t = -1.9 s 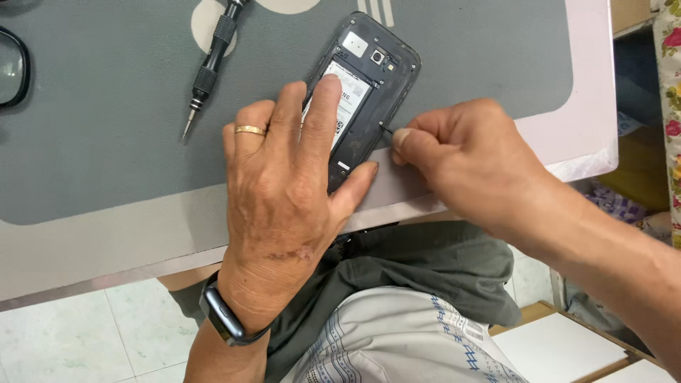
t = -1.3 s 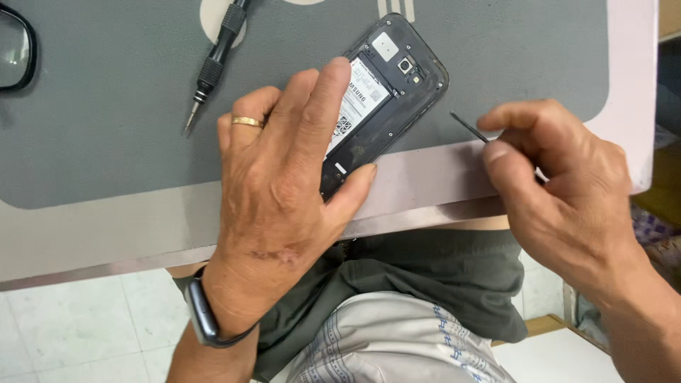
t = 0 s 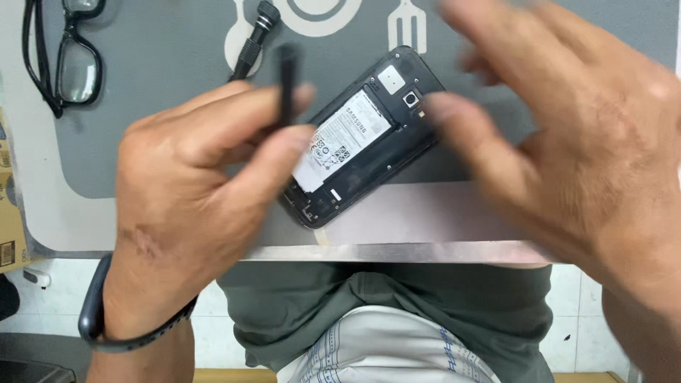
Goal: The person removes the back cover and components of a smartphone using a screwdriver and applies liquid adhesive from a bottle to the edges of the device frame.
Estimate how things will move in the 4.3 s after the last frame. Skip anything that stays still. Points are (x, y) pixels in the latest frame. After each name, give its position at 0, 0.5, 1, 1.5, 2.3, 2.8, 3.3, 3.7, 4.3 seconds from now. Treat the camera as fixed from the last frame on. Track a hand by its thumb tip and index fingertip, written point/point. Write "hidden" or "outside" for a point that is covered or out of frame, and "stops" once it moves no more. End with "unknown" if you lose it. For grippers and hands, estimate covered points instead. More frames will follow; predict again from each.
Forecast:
black Samsung smartphone with exposed battery: (360, 136) (360, 136) (360, 136) (360, 136) (439, 152) (431, 155) (422, 153) (412, 148) (432, 160)
black precision screwdriver: (247, 59) (247, 59) (247, 59) (247, 59) (247, 59) (247, 59) (247, 59) (255, 69) outside
black tweezers: (286, 90) (332, 197) (386, 271) (405, 195) (423, 120) (346, 115) (281, 110) (235, 107) (396, 60)
left hand: (308, 126)/(311, 93) (344, 222)/(356, 210) (472, 286)/(459, 259) (394, 200)/(403, 164) (362, 107)/(348, 146) (384, 155)/(385, 175) (374, 126)/(400, 108) (251, 109)/(233, 96) (454, 108)/(470, 41)
right hand: (578, 124)/(573, 106) (579, 141)/(569, 89) (447, 295)/(518, 218) (426, 229)/(482, 154) (415, 246)/(460, 172) (411, 232)/(443, 182) (409, 227)/(448, 177) (402, 249)/(455, 166) (539, 43)/outside

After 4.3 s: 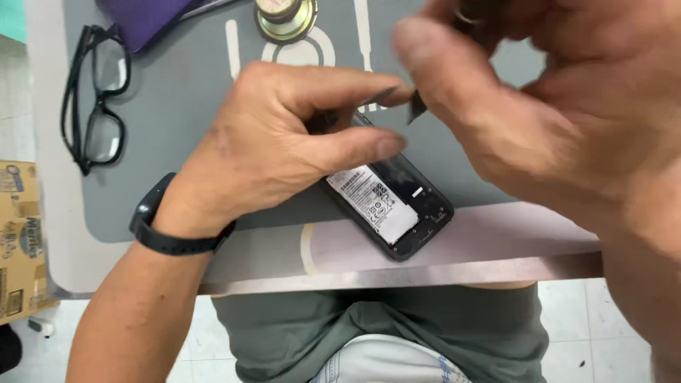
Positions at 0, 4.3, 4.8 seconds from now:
black tweezers: (346, 113) (300, 111) (339, 130)
left hand: (394, 146)/(402, 96) (326, 131)/(343, 104) (356, 158)/(354, 156)

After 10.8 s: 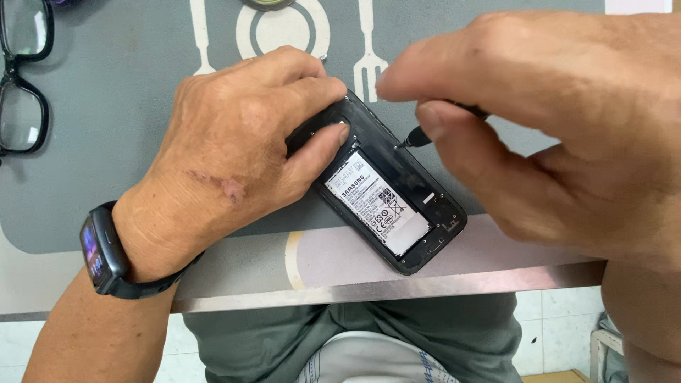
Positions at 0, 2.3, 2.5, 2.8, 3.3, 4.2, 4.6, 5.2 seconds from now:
black Samsung smartphone with exposed battery: (378, 183) (377, 184) (376, 183) (379, 188) (387, 201) (423, 209) stops
black precision screwdriver: hidden hidden hidden hidden (441, 137) (421, 187) (432, 200) (552, 190)
black tweezers: hidden hidden hidden hidden (283, 87) (283, 87) (249, 236) (344, 226)
left hand: (333, 127)/(334, 98) (334, 135)/(329, 119) (333, 134)/(322, 123) (341, 158)/(348, 98) (350, 236)/(356, 122) (272, 174)/(251, 123) (258, 235)/(283, 212) (324, 250)/(347, 233)

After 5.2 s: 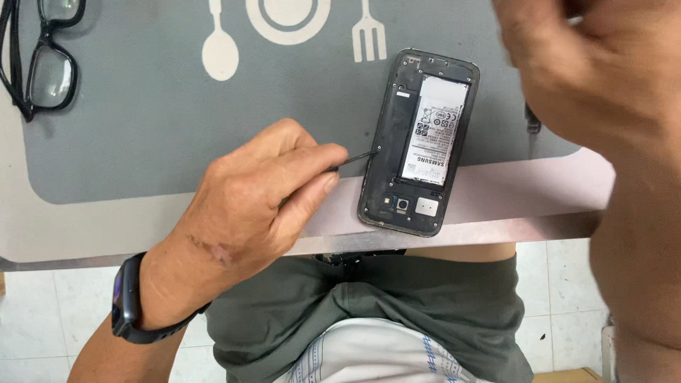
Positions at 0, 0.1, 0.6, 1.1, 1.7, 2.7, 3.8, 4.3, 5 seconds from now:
black Samsung smartphone with exposed battery: (419, 143) (419, 143) (415, 147) (418, 150) (416, 152) (415, 150) (420, 153) (448, 159) (443, 155)
black precision screwdriver: (531, 115) (518, 105) (464, 67) (446, 55) (438, 59) (442, 55) hidden hidden (484, 217)
black tweezers: (343, 164) (347, 163) (365, 161) hidden hidden (364, 163) hidden hidden hidden
left hand: (323, 175)/(344, 159) (323, 178)/(346, 162) (335, 176)/(320, 194) (335, 190)/(343, 204) (370, 160)/(347, 194) (355, 174)/(356, 158) (355, 213)/(358, 231) (352, 226)/(359, 233) (370, 201)/(360, 220)
right hand: outside/(528, 58) (496, 21)/(467, 43) (412, 107)/(415, 55) (400, 119)/(439, 87) (394, 126)/(430, 79) (396, 125)/(436, 84) (396, 128)/(429, 81) (424, 160)/(440, 78) (447, 262)/(468, 133)

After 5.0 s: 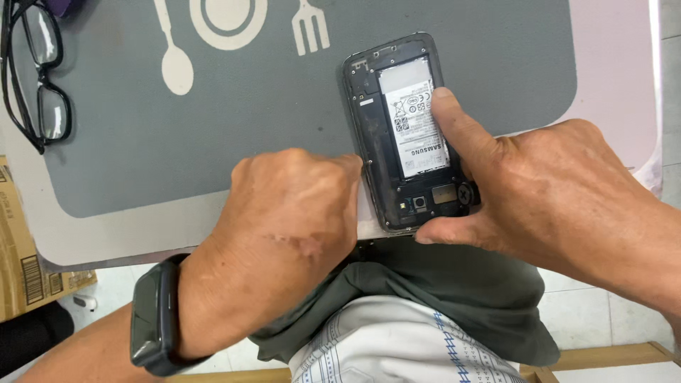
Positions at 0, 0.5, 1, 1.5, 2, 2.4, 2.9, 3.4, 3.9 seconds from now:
black precision screwdriver: (467, 193) (472, 191) (471, 190) (474, 185) (469, 191) (464, 193) (465, 194) (478, 186) (520, 128)
left hand: (337, 187)/(330, 207) (344, 175)/(334, 203) (347, 171)/(372, 185) (339, 179)/(334, 199) (340, 181)/(335, 197) (359, 215)/(366, 235) (339, 176)/(317, 211) (332, 176)/(307, 205) (339, 172)/(292, 189)
right hand: (432, 243)/(443, 101) (434, 240)/(447, 99) (430, 236)/(448, 94) (431, 237)/(446, 94) (430, 242)/(441, 97) (426, 244)/(436, 104) (429, 243)/(435, 102) (437, 234)/(437, 98) (490, 162)/(499, 144)

